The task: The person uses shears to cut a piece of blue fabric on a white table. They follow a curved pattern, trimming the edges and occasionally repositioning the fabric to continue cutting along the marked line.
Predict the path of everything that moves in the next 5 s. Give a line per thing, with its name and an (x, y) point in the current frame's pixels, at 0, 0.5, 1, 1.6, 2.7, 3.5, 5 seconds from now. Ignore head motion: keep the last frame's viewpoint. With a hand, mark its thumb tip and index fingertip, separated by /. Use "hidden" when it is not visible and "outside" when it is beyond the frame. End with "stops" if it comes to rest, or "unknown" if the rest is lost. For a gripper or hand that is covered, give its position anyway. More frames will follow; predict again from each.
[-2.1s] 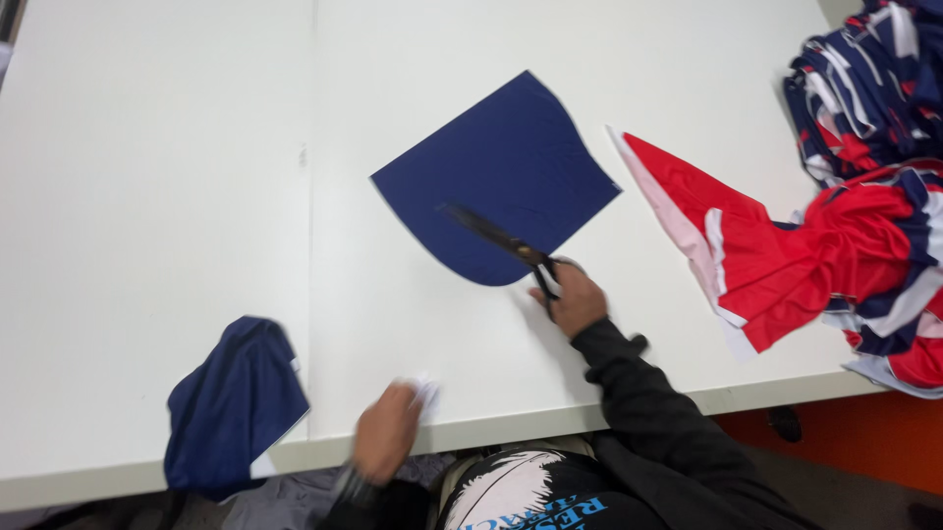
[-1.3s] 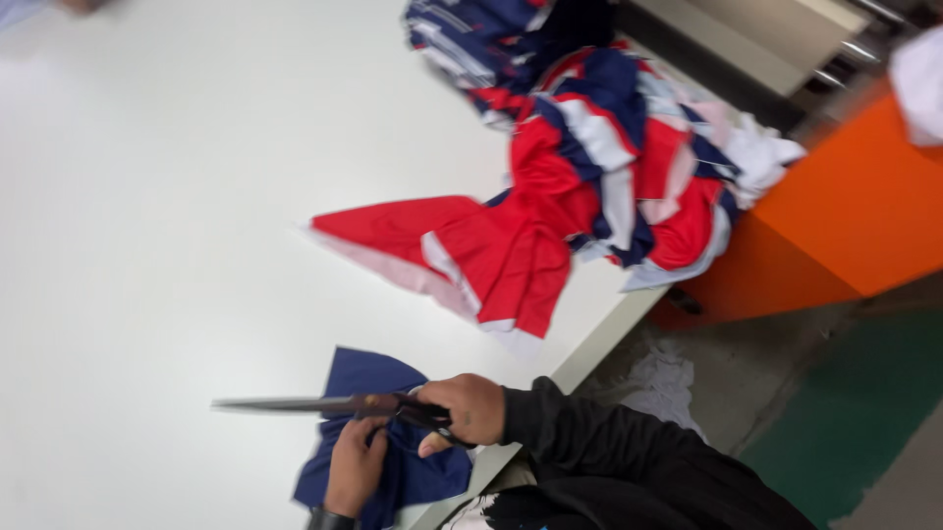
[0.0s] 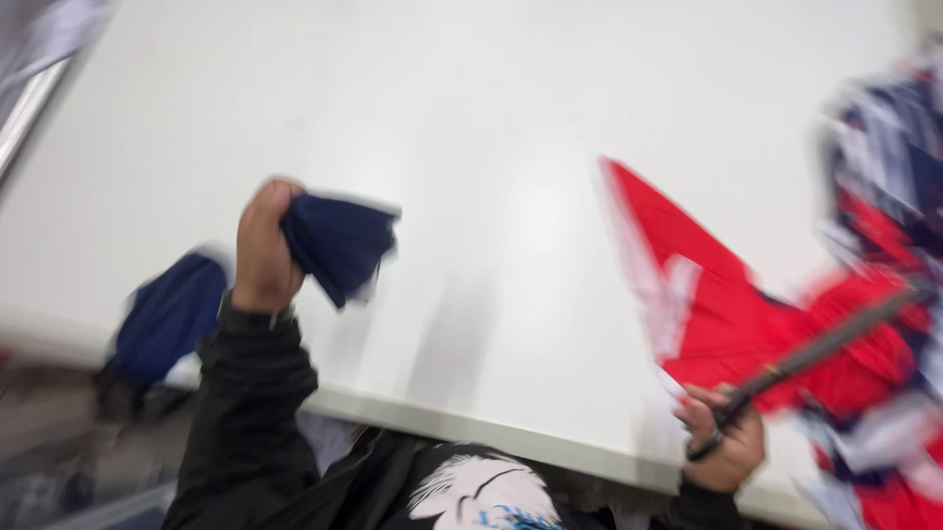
black-handled shears: (774, 375) (526, 278) (392, 282) (504, 62) (499, 261) (454, 389) (447, 387)
trimmed navy fabric piece: (339, 243) (78, 236) (90, 304) stops
navy fabric piece with white border: (165, 317) (165, 317) (203, 336) (416, 234) (422, 218) stops
left hand: (276, 190)/(299, 199) (83, 247)/(21, 242) (308, 320)/(318, 316) (263, 165)/(271, 157) (405, 355)/(394, 315) (403, 346)/(392, 313) (393, 332)/(392, 313)
right hand: (697, 399)/(715, 395) (481, 316)/(499, 319) (386, 347)/(398, 330) (481, 139)/(501, 128) (498, 309)/(527, 283) (464, 439)/(479, 449) (451, 431)/(469, 445)

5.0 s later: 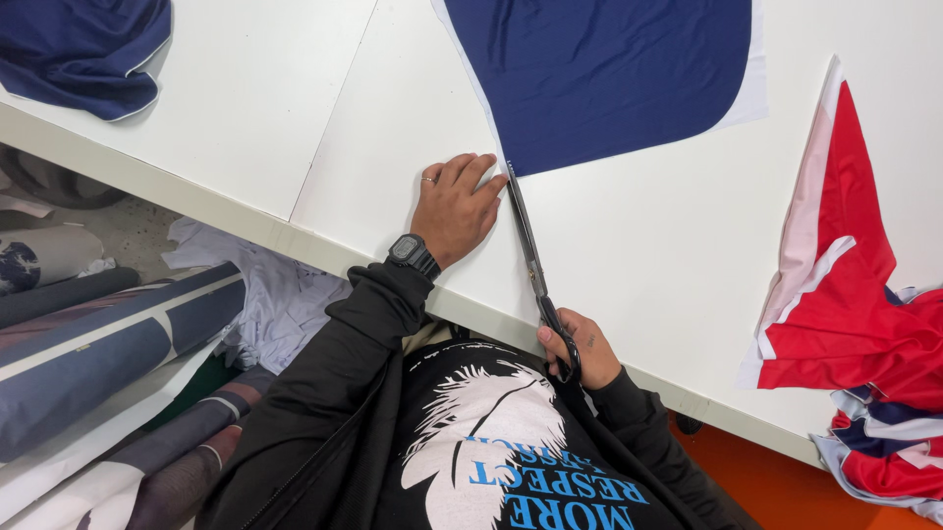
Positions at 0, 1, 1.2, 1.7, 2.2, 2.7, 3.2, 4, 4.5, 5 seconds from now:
black-handled shears: (536, 277) (534, 266) (533, 260) (531, 260) (531, 246) (530, 244) (530, 239) (621, 237) (613, 130) (548, 262)
left hand: (494, 201)/(500, 178) (492, 199)/(498, 179) (490, 199)/(498, 178) (492, 201)/(499, 179) (490, 205)/(500, 181) (490, 205)/(499, 181) (490, 206)/(500, 183) (491, 182)/(483, 161) (485, 184)/(477, 185) (492, 180)/(480, 183)
right hand: (540, 326)/(546, 339) (536, 311)/(543, 329) (534, 307)/(543, 325) (530, 306)/(538, 323) (534, 290)/(542, 311) (532, 288)/(541, 307) (537, 282)/(543, 303) (607, 311)/(631, 297) (600, 203)/(639, 178) (564, 314)/(570, 326)

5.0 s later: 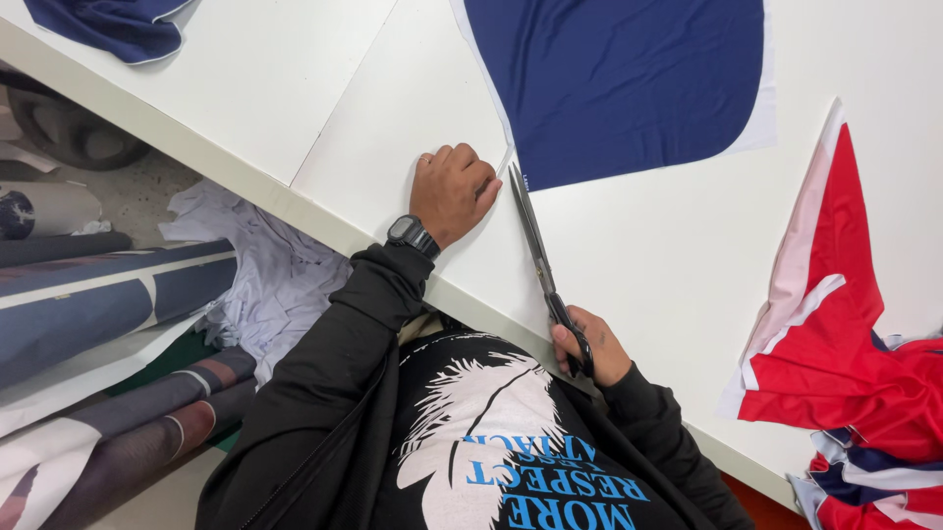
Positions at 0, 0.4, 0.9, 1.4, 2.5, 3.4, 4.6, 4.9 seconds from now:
black-handled shears: (544, 271) (541, 246) (541, 248) (543, 235) (547, 215) (545, 197) (534, 169) (532, 167)
thin white fabric strip: (505, 159) (505, 162) (504, 158) (505, 156) (502, 144) (496, 136) (489, 124) (489, 124)
right hand: (554, 324)/(558, 338) (546, 295)/(552, 311) (543, 295)/(550, 313) (546, 280)/(555, 301) (550, 262)/(562, 282) (551, 243)/(565, 264) (548, 210)/(561, 238) (546, 208)/(558, 235)

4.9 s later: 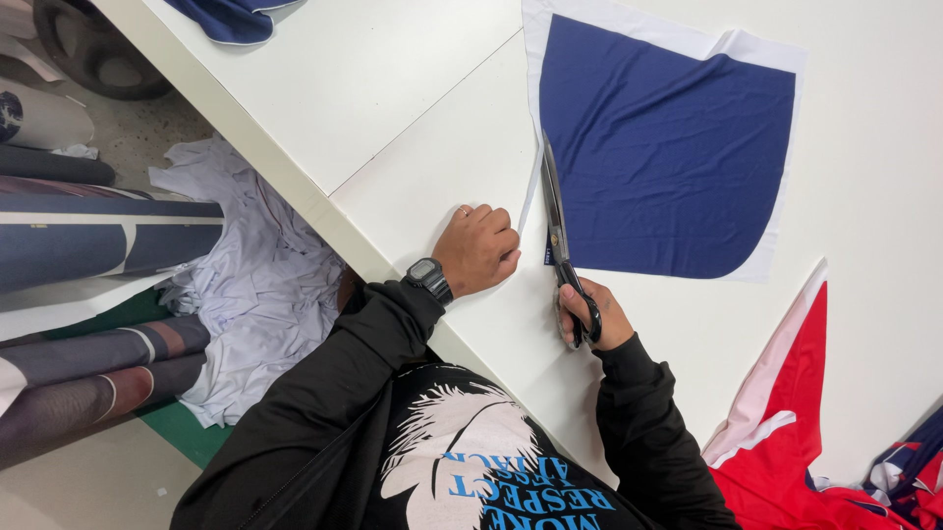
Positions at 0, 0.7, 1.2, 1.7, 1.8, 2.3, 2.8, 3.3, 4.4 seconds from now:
black-handled shears: (558, 240) (557, 236) (550, 233) (550, 229) (550, 230) (553, 226) (560, 217) (559, 206) (552, 195)
thin white fabric strip: (530, 191) (529, 191) (497, 174) (490, 162) (490, 164) (483, 145) (545, 101) (544, 102) (547, 93)
left hand: (516, 251)/(505, 250) (514, 256)/(504, 253) (453, 194)/(443, 196) (437, 196)/(430, 199) (435, 196)/(427, 201) (421, 182)/(411, 176) (542, 125)/(536, 122) (539, 125)/(532, 127) (534, 123)/(528, 125)
right hand: (563, 281)/(566, 308) (562, 275)/(565, 301) (555, 271)/(554, 300) (551, 266)/(549, 295) (552, 266)/(550, 295) (554, 262)/(550, 291) (558, 254)/(556, 283) (556, 244)/(557, 273) (548, 230)/(544, 262)

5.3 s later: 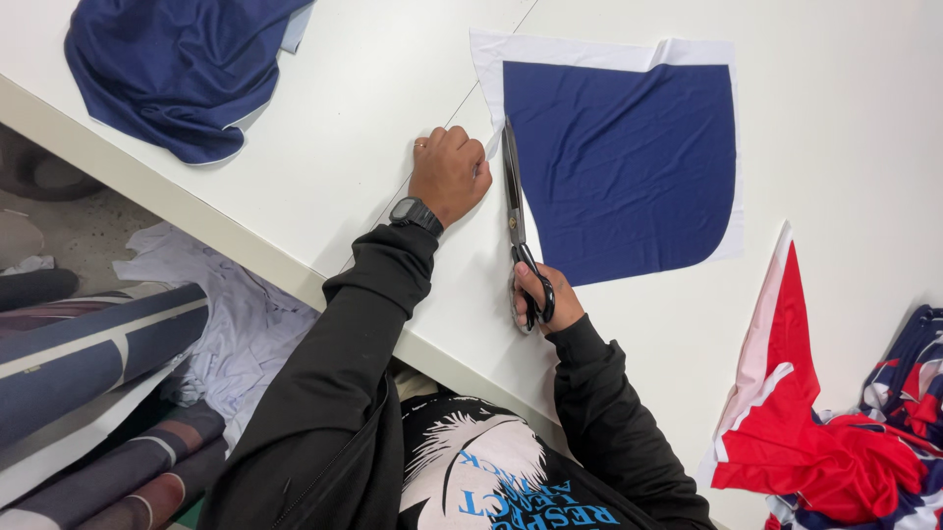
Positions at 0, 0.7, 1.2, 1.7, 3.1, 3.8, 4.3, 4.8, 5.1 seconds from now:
black-handled shears: (516, 224) (514, 216) (509, 208) (507, 195) (507, 175) (507, 175) (506, 164) (502, 158) (536, 237)
thin white fabric strip: (494, 130) (493, 123) (493, 122) (493, 116) (485, 86) stops
left hand: (482, 164)/(475, 168) (482, 164)/(475, 165) (481, 162)/(474, 163) (482, 162)/(476, 164) (481, 129)/(484, 90) (480, 128)/(484, 89) (479, 129)/(483, 88) (476, 127)/(478, 90) (488, 131)/(486, 94)
right hand: (519, 261)/(519, 289) (516, 255)/(516, 282) (506, 246)/(507, 275) (510, 231)/(504, 259) (507, 215)/(508, 247) (505, 216)/(509, 244) (507, 203)/(507, 233) (505, 195)/(502, 226) (521, 275)/(536, 290)

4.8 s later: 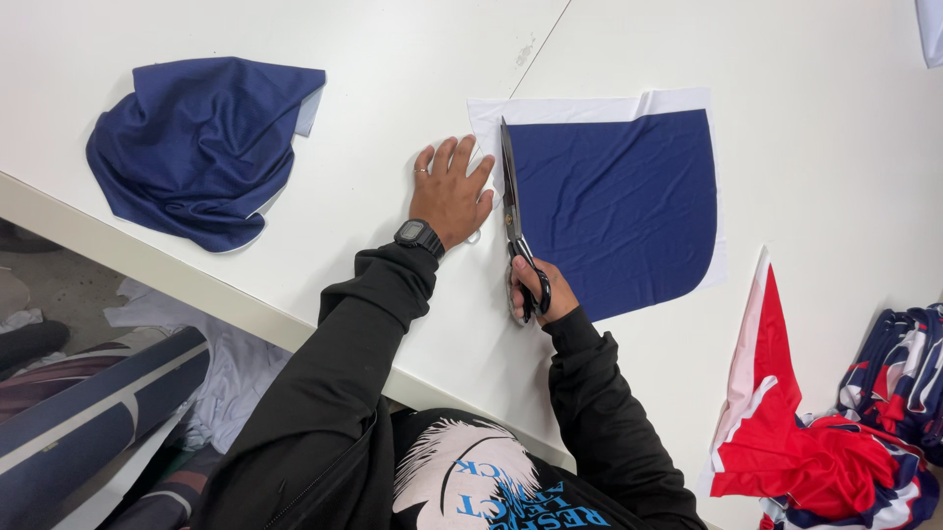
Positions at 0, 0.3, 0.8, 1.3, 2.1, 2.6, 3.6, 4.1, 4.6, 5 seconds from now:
black-handled shears: (513, 221) (549, 293) (598, 338) (742, 352) (724, 279) (729, 108) (675, 228) (678, 230) stops
navy fabric piece with white border: (614, 211) (614, 211) (618, 268) (700, 320) (690, 304) (690, 304) (689, 223) (689, 225) (716, 226) (713, 221)
thin white fabric strip: (488, 147) (495, 150) (473, 223) (546, 336) (558, 330) (542, 315) (519, 293) (501, 277) (523, 273) (544, 271)
left hand: (486, 193)/(487, 159) (498, 197)/(495, 164) (487, 259)/(482, 252) (539, 337)/(526, 315) (627, 281)/(627, 258) (644, 123)/(638, 81) (477, 286)/(487, 271) (431, 259)/(442, 241) unknown
right hand: (518, 256)/(515, 283) (537, 331)/(551, 341) (592, 377)/(625, 359) (710, 381)/(742, 374) (707, 313)/(733, 306) (708, 150)/(732, 143) (663, 263)/(693, 255) (667, 266)/(697, 257) stops

